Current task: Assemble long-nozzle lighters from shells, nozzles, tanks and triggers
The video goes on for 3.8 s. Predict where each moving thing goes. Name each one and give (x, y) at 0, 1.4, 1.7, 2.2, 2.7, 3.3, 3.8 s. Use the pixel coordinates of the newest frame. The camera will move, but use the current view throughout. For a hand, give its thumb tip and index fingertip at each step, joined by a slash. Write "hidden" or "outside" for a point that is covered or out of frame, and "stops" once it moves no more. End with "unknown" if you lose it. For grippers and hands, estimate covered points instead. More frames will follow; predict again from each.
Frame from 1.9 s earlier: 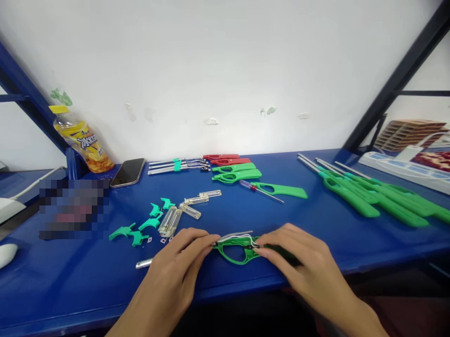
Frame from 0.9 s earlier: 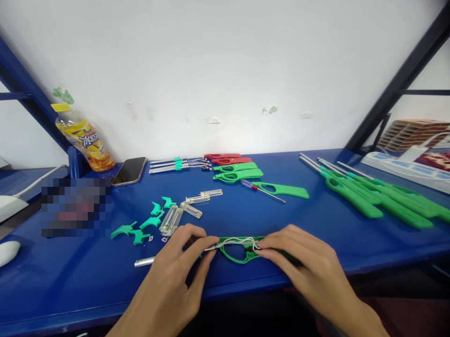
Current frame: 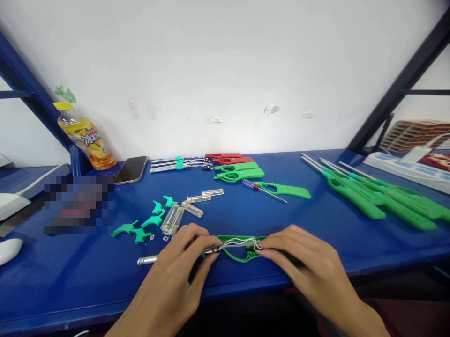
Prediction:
left hand: (210, 249)/(222, 243) (215, 249)/(225, 252) (211, 248)/(226, 253) (211, 248)/(228, 251) (214, 250)/(223, 250) (214, 251)/(226, 251) (214, 251)/(226, 254)

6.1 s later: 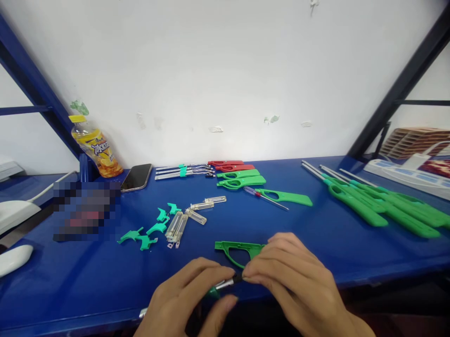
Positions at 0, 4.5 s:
metal nozzle with white wires: (211, 291) (208, 281)
right hand: (256, 267)/(249, 281) (265, 261)/(259, 242)

